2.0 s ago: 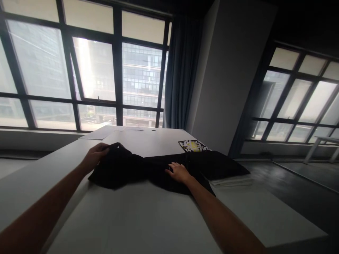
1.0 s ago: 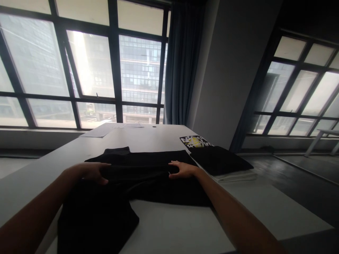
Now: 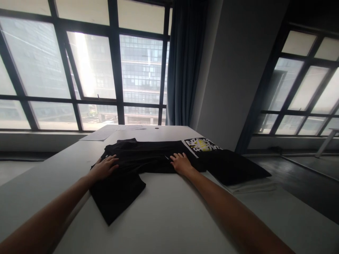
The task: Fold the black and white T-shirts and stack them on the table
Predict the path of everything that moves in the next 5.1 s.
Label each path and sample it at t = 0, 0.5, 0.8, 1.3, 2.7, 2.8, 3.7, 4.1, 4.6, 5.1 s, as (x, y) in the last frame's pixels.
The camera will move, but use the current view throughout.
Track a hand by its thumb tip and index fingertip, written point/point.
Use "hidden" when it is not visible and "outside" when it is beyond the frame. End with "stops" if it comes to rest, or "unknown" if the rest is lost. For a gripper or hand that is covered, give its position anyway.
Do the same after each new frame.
black T-shirt: (143, 161) (144, 162) (145, 163) (138, 168) (142, 175) (147, 169) (146, 172) (144, 176) (144, 180) (145, 179)
left hand: (119, 164)/(119, 159) (113, 203)/(117, 194) (103, 195)/(104, 196) (107, 191)/(110, 172) (78, 188)/(82, 191) unknown
right hand: (171, 162)/(171, 157) (177, 171)/(176, 170) (180, 169)/(181, 168) (181, 172)/(174, 161) (199, 174)/(202, 174) (198, 172)/(199, 169) (200, 172)/(197, 167) (203, 175)/(199, 170) (197, 178)/(195, 175) (197, 176)/(195, 172)

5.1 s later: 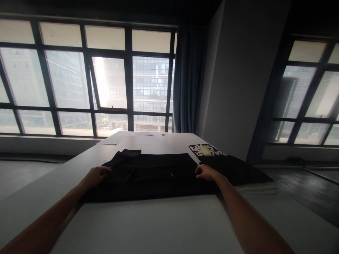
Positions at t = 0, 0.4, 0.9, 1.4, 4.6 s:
black T-shirt: (151, 177) (149, 177) (148, 177) (146, 181) (160, 184)
left hand: (107, 174)/(112, 170) (100, 175)/(106, 173) (118, 179)/(119, 171) unknown
right hand: (198, 178)/(196, 174) (197, 174)/(195, 170) (180, 175)/(180, 167) (182, 183)/(183, 172) (187, 186)/(186, 181)

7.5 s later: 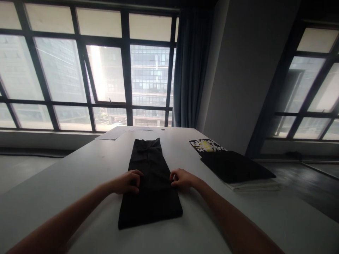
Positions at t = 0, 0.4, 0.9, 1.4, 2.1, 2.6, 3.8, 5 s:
black T-shirt: (150, 180) (149, 176) (150, 177) (148, 181) (148, 183) (149, 174) (149, 178) (159, 171)
left hand: (138, 192)/(138, 188) (140, 209)/(142, 197) (133, 205)/(132, 203) (121, 209)/(126, 205) (123, 193)/(126, 191) (134, 174)/(131, 169) (128, 195)/(128, 189) (154, 172)/(148, 163)
right hand: (172, 186)/(170, 182) (168, 194)/(168, 186) (177, 197)/(168, 198) (177, 202)/(169, 201) (176, 191)/(172, 191) (166, 170)/(168, 164) (175, 189)/(175, 188) (165, 175)/(168, 166)

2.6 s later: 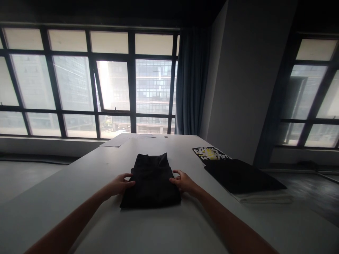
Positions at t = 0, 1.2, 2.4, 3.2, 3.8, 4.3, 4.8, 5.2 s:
black T-shirt: (151, 182) (152, 186) (162, 179) (162, 177) (159, 185) (157, 182) (158, 181) (163, 185)
left hand: (138, 182)/(134, 176) (131, 204)/(131, 197) (157, 181)/(151, 171) (140, 185)/(147, 186) (143, 177)/(139, 169) (138, 171)/(137, 164) (157, 189)/(158, 180) (163, 191)/(163, 185)
right hand: (169, 179)/(171, 173) (178, 199)/(178, 198) (168, 184)/(171, 174) (187, 185)/(180, 184) (176, 177)/(176, 173) (174, 174)/(175, 166) (179, 183)/(174, 178) (160, 188)/(159, 179)

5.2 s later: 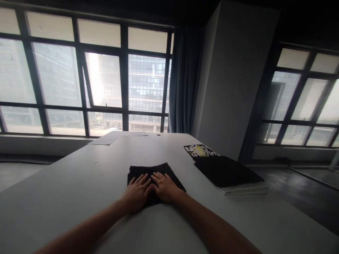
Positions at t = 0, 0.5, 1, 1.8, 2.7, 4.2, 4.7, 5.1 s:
black T-shirt: (154, 182) (154, 185) (152, 186) (152, 198) (152, 188) hidden (201, 149) (201, 149)
left hand: (153, 188)/(154, 181) (152, 180)/(149, 171) (145, 177)/(139, 170) (138, 175)/(128, 185) (150, 183)/(143, 174) (144, 181)/(141, 174) (144, 181)/(141, 174) (148, 170)/(144, 163)
right hand: (151, 184)/(150, 176) (160, 171)/(163, 164) (162, 175)/(166, 168) (170, 183)/(172, 181) (167, 168)/(169, 177) unknown

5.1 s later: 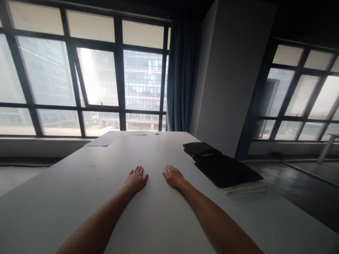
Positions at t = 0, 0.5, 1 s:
left hand: (148, 172)/(144, 164) (147, 174)/(144, 168) (137, 179)/(138, 173)
right hand: (162, 172)/(165, 166) (163, 172)/(165, 166) (197, 167)/(199, 162)

